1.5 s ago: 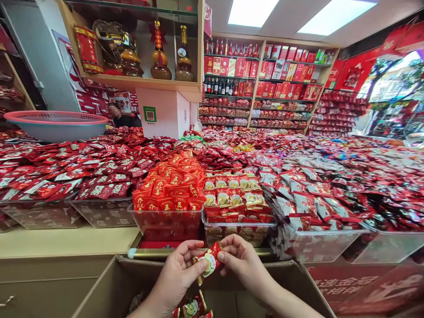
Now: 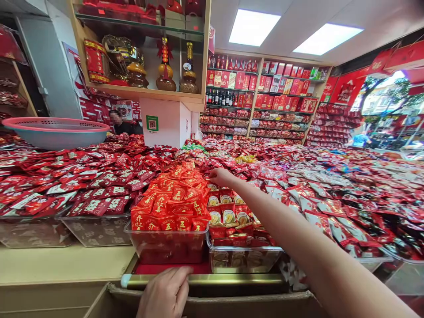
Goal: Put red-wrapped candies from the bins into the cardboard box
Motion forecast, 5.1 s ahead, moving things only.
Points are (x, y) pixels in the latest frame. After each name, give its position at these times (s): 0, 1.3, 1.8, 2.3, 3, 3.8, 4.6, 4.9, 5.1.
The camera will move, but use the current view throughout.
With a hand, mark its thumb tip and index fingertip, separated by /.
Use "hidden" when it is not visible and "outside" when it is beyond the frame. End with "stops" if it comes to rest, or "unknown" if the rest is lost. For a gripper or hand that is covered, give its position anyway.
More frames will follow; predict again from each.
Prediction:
red and gold wrapped candy: hidden hidden hidden hidden (216, 301) (214, 292) (242, 180) (230, 175) (224, 179)
red and gold wrapped candy: hidden hidden hidden hidden hidden outside (180, 285) stops
left hand: (185, 279)/(192, 274) (183, 279)/(191, 276) (183, 279)/(191, 277) (189, 275)/(196, 269) outside/(218, 271) (217, 289)/(218, 274) (190, 267)/(190, 256) (186, 264)/(188, 260) (186, 266)/(189, 261)
right hand: (208, 180)/(210, 180) outside unknown

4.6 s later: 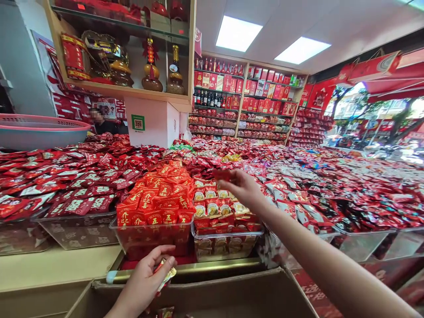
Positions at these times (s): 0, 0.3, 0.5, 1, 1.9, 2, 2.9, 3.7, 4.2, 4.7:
red and gold wrapped candy: (222, 176) (214, 173) (209, 177) hidden hidden hidden hidden hidden hidden hidden
red and gold wrapped candy: (166, 274) (165, 277) (165, 277) (165, 276) (193, 269) (191, 270) (191, 280) (226, 175) (218, 180) hidden
left hand: (175, 257)/(176, 249) (172, 255)/(174, 253) (171, 257)/(175, 253) (171, 255)/(174, 253) (193, 276)/(190, 258) (188, 273)/(187, 257) (190, 271)/(181, 243) (167, 267)/(176, 258) unknown
right hand: (219, 186)/(222, 184) (212, 175)/(217, 170) (208, 182)/(214, 176) unknown

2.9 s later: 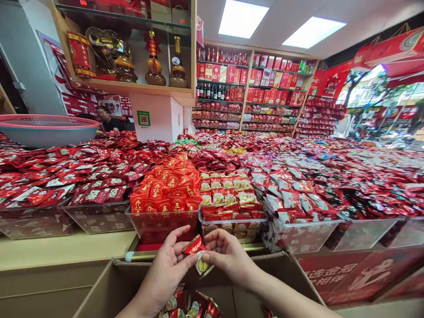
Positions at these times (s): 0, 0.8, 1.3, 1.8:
red and gold wrapped candy: (200, 257) (230, 166) (223, 172) hidden
left hand: (199, 249)/(189, 227) (177, 249)/(185, 241) unknown
right hand: (202, 258)/(206, 243) (229, 161)/(233, 156) (222, 169)/(224, 169) (213, 170)/(210, 171)

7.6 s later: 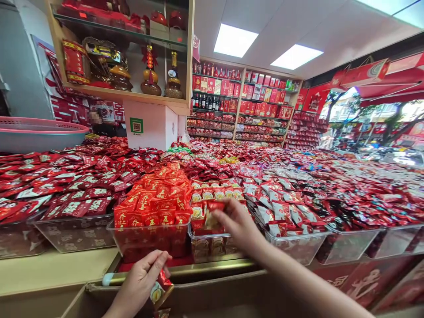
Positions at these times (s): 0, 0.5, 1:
red and gold wrapped candy: (214, 216) (226, 181) (224, 182)
right hand: (214, 212)/(216, 206) (224, 176)/(226, 178) (225, 176)/(228, 175)

